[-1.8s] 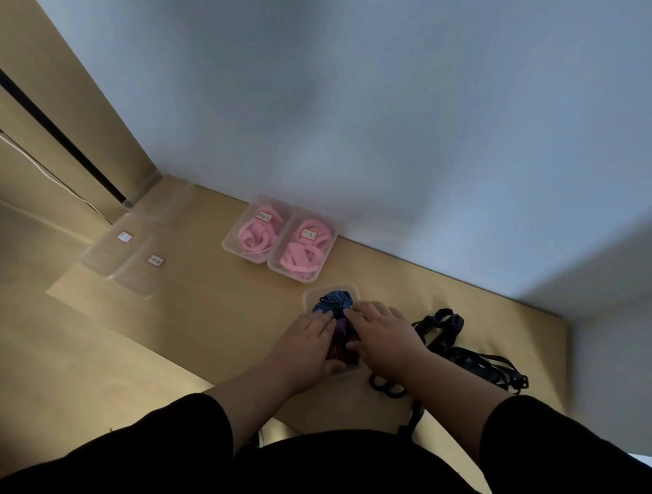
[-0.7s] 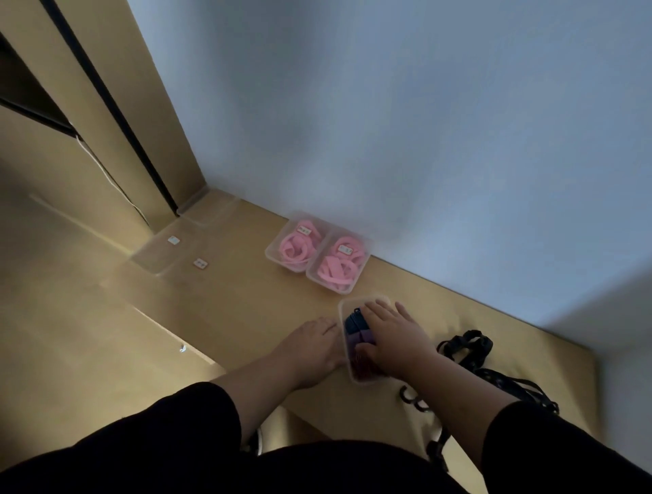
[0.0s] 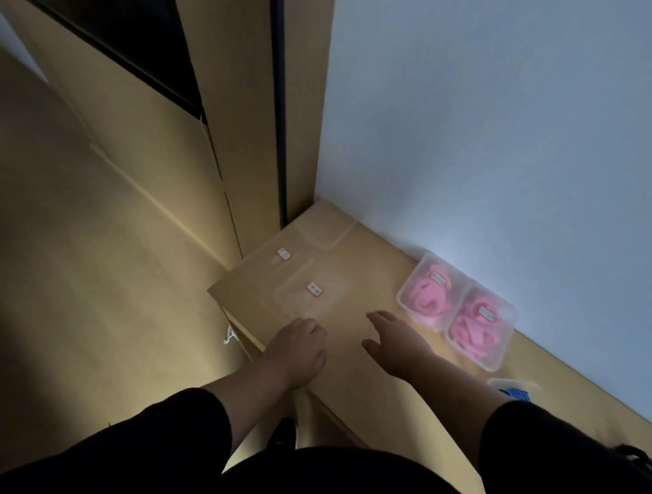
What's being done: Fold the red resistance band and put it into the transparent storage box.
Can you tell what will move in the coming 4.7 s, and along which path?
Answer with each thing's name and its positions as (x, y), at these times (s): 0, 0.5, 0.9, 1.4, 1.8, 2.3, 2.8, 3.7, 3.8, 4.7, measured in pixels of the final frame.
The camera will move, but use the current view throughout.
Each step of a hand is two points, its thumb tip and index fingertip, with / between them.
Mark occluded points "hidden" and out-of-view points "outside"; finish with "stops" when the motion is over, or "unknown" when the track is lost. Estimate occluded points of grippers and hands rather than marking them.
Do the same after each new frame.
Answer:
clear box with blue, purple and red bands: (514, 394) (514, 394) (514, 394) (514, 394) (514, 394) (514, 394) (514, 394) (520, 430) (518, 430) (511, 447)
clear labeled lid: (311, 292) (311, 287) (319, 286) (386, 283) (503, 342) (594, 417) (548, 442) (524, 433) (522, 433) (516, 447)
left hand: (327, 347)/(322, 336) (289, 334)/(294, 312) (294, 334)/(298, 311) (350, 321)/(345, 319) (459, 375)/(454, 372) (579, 487)/(574, 471) outside/(559, 485) outside/(555, 481) outside/(552, 482) (499, 437)/(480, 429)
right hand: (363, 339)/(368, 309) (335, 283)/(339, 281) (358, 272)/(354, 271) (431, 265)/(419, 259) (551, 319)/(537, 312) (591, 364)/(597, 353) (533, 388)/(532, 370) (512, 401)/(504, 367) (507, 403)/(498, 368) (529, 407)/(532, 397)

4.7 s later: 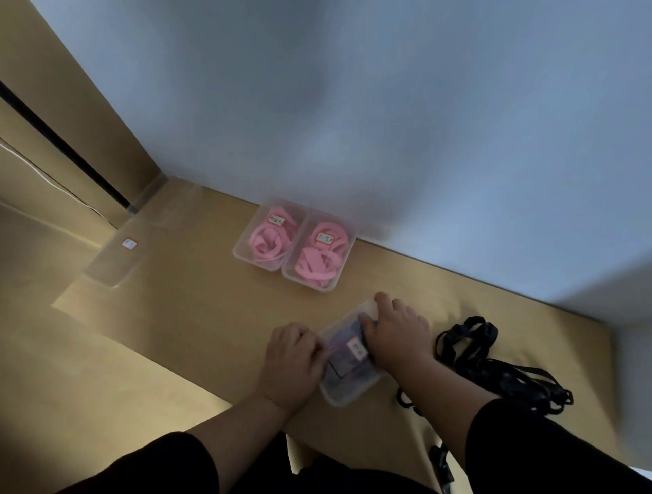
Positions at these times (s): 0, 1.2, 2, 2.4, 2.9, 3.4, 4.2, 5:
clear box with blue, purple and red bands: (349, 354) (350, 364) (350, 368) (349, 369) (350, 371) (353, 370) (271, 293) (206, 215)
clear labeled lid: (351, 352) (350, 363) (350, 368) (351, 368) (351, 370) (353, 368) (268, 289) (206, 210)
left hand: (329, 349)/(319, 348) (307, 338)/(298, 361) (308, 335)/(307, 348) (315, 326)/(315, 341) (347, 347)/(337, 331) (343, 338)/(330, 337) (251, 292)/(244, 291) (194, 207)/(192, 214)
right hand: (365, 312)/(378, 302) (402, 344)/(399, 358) (390, 347)/(399, 343) (377, 327)/(380, 338) (377, 330)/(376, 335) (387, 348)/(391, 345) (302, 271)/(298, 269) (204, 219)/(212, 216)

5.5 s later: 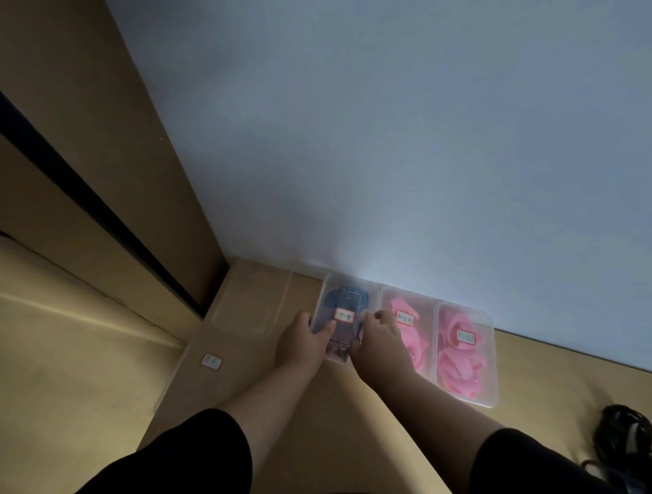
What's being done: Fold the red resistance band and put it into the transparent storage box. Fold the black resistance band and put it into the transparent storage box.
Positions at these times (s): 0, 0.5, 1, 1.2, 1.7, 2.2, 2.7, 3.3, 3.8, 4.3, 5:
empty clear storage box: (251, 299) (251, 299) (251, 297) (254, 298) (306, 304) (500, 402) outside outside outside stops
black resistance band with hooks: (627, 474) (627, 474) (627, 474) (627, 474) (627, 474) (627, 474) (627, 474) (627, 474) (627, 474) (617, 460) outside
left hand: (332, 319)/(319, 323) (273, 297)/(270, 305) (213, 310)/(213, 304) (216, 312)/(216, 306) (272, 303)/(273, 304) (435, 367)/(433, 378) (548, 490)/outside outside/(499, 491) outside (639, 485)/(640, 492) outside
right hand: (354, 338)/(362, 318) (302, 317)/(305, 295) (274, 321)/(281, 328) (276, 320)/(276, 332) (339, 327)/(338, 336) (508, 416)/(502, 404) outside outside outside outside outside

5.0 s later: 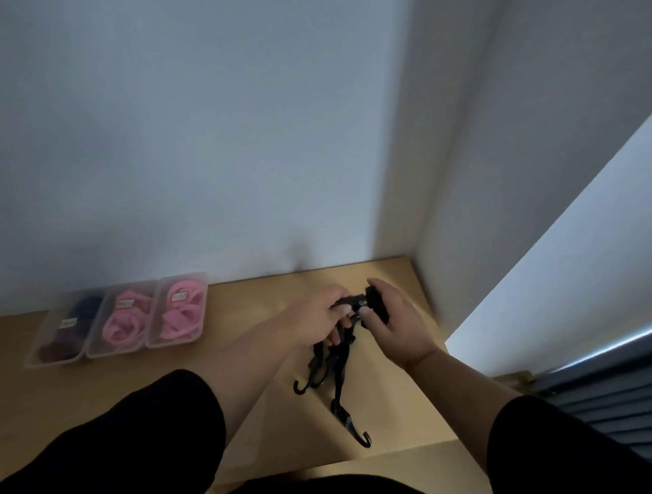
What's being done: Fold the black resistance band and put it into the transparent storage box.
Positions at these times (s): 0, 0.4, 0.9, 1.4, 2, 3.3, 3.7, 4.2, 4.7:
black resistance band with hooks: (354, 316) (375, 285) (364, 258) (337, 251) (329, 243) (263, 216) (275, 215) (275, 219) (263, 225)
left hand: (345, 304)/(354, 309) (370, 271)/(377, 284) (321, 229)/(346, 255) (304, 237)/(306, 247) (296, 215)/(297, 228) (243, 231)/(253, 209) (255, 239)/(268, 207) (250, 196)/(254, 208) (217, 196)/(228, 194)
right hand: (363, 308)/(367, 283) (391, 268)/(380, 240) (345, 228)/(326, 233) (311, 272)/(297, 253) (314, 225)/(315, 199) (231, 235)/(246, 226) (254, 253)/(270, 242) (249, 257)/(276, 256) (269, 267)/(266, 303)

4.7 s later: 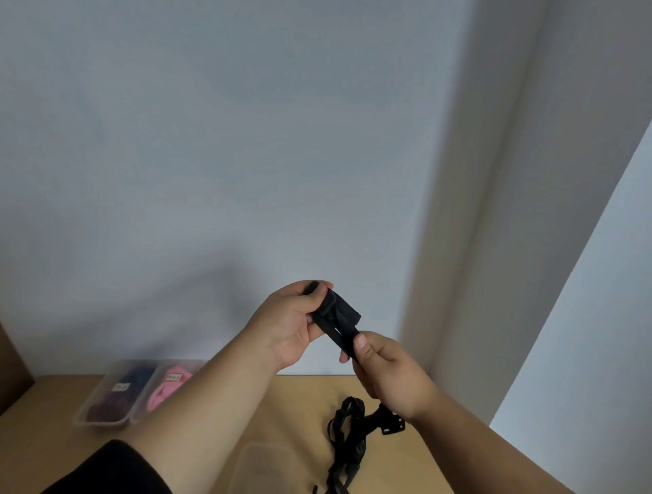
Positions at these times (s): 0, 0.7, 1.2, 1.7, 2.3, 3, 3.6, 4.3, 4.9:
black resistance band with hooks: (335, 316) (357, 352) (342, 348) (351, 327) (368, 376) (379, 380) (365, 324) (374, 368) (367, 405)
left hand: (326, 290)/(332, 290) (351, 332)/(349, 348) (330, 345)/(340, 356) (339, 313)/(347, 322) (370, 348)/(367, 361) (364, 364)/(355, 385) (349, 325)/(347, 332) (365, 353)/(362, 364) (358, 388)/(343, 406)
right hand: (357, 333)/(345, 361) (361, 336)/(388, 354) (366, 361)/(355, 349) (347, 339)/(352, 336) (378, 390)/(366, 392) (380, 353)/(378, 364) (357, 344)/(354, 333) (354, 394)/(368, 402) (375, 390)/(365, 386)

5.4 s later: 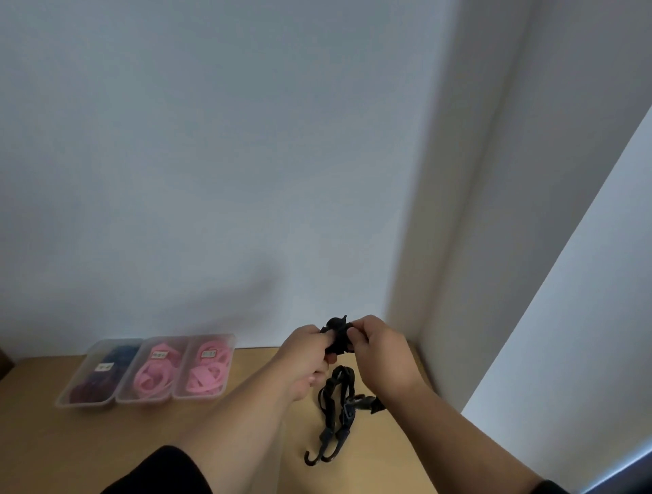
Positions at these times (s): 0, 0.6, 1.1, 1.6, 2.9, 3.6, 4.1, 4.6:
black resistance band with hooks: (339, 335) (352, 316) (344, 321) (332, 336) (335, 351) (335, 361) (342, 363) (346, 357)
left hand: (331, 334)/(328, 344) (332, 321)/(338, 324) (342, 329)/(345, 344) (353, 332)/(339, 336) (343, 330)/(336, 341) (334, 350)/(326, 352) (345, 347)/(340, 357) (340, 334)/(343, 348)
right hand: (353, 329)/(349, 336) (351, 338)/(355, 356) (342, 336)/(342, 317) (332, 338)/(328, 360) (344, 345)/(323, 371) (349, 344)/(329, 352) (354, 341)/(343, 345) (353, 343)/(331, 339)

